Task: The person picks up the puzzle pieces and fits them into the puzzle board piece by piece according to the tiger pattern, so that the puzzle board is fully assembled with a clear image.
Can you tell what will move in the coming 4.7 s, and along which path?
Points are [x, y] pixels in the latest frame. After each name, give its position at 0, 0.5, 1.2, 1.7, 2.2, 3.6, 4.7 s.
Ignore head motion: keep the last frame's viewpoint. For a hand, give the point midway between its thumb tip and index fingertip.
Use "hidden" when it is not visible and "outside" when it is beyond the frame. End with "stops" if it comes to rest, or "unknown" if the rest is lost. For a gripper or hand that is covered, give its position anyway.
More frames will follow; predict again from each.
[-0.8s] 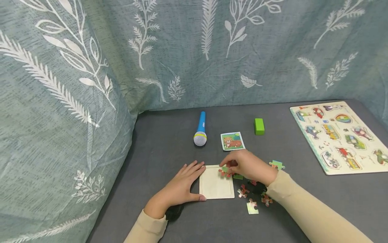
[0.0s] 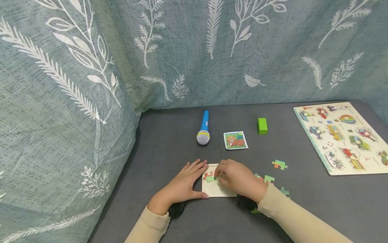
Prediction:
orange jigsaw piece with grass edge: [210, 177] [216, 189] stops
green jigsaw edge piece with orange tab: [279, 165] [279, 165] [279, 165] [280, 164] [262, 160] [216, 169] [216, 169]
right hand: [210, 178] [213, 193] [214, 193] [268, 164] [248, 160] [213, 192] [232, 173]

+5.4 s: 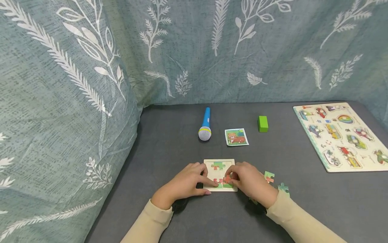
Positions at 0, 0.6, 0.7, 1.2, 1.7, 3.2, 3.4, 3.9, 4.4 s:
orange and teal jigsaw edge piece: [258, 175] [258, 175] [258, 175] [258, 175] [258, 175] [258, 175] [254, 177] [254, 180] [228, 171]
right hand: [219, 178] [221, 187] [221, 187] [222, 188] [221, 192] [225, 190] [239, 179] [248, 177] [224, 173]

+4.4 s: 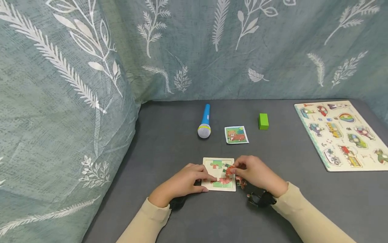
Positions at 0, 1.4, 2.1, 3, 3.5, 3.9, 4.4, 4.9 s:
orange and white jigsaw piece: [241, 182] hidden [244, 178] [224, 167] [219, 168] stops
right hand: [224, 171] [217, 171] [235, 177] [214, 161] [210, 168] stops

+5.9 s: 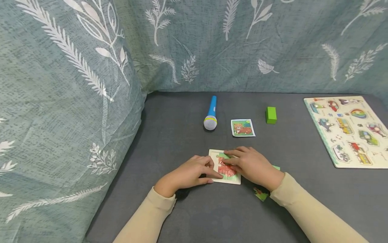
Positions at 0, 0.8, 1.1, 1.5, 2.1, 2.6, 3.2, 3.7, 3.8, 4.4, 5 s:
small square wooden puzzle board: [224, 167] [224, 167] [224, 167] [224, 167] [224, 167] [225, 166] [225, 166] [234, 161] stops
green jigsaw corner piece with orange tab: [276, 168] [276, 168] [276, 168] [276, 168] [273, 171] [250, 153] [235, 155] [234, 153] [233, 153] [234, 151] [224, 153]
left hand: [209, 178] [209, 177] [210, 177] [209, 177] [208, 169] [207, 166] [208, 163] [217, 159] [217, 159] [215, 159] [212, 159]
right hand: [219, 163] [222, 161] [221, 162] [228, 165] [258, 168] [240, 153] [224, 149] [224, 148] [225, 148] [223, 149] [217, 151]

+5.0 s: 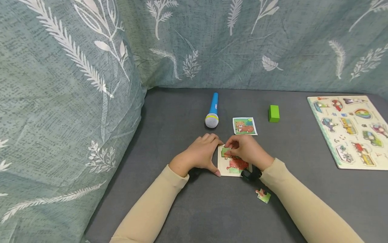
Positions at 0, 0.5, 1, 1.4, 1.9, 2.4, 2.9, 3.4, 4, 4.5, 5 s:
pale green and white jigsaw corner piece: [264, 196] [264, 196] [264, 196] [264, 196] [264, 196] [264, 196] [260, 191] [242, 163] [227, 162] [225, 166] [225, 167]
right hand: [218, 150] [223, 159] [222, 158] [222, 156] [224, 157] [245, 181] [246, 188] [231, 157] [217, 161] [216, 165] [221, 175]

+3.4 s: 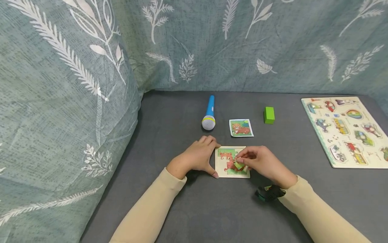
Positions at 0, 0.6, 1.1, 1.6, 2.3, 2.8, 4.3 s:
pale green and white jigsaw corner piece: [239, 164] [225, 164] [222, 167] stops
left hand: [211, 159] [212, 160] [211, 160] [211, 159] [211, 159] [213, 157] [215, 174]
right hand: [228, 159] [214, 163] [214, 167] [219, 177] [222, 175] [222, 174] [227, 174]

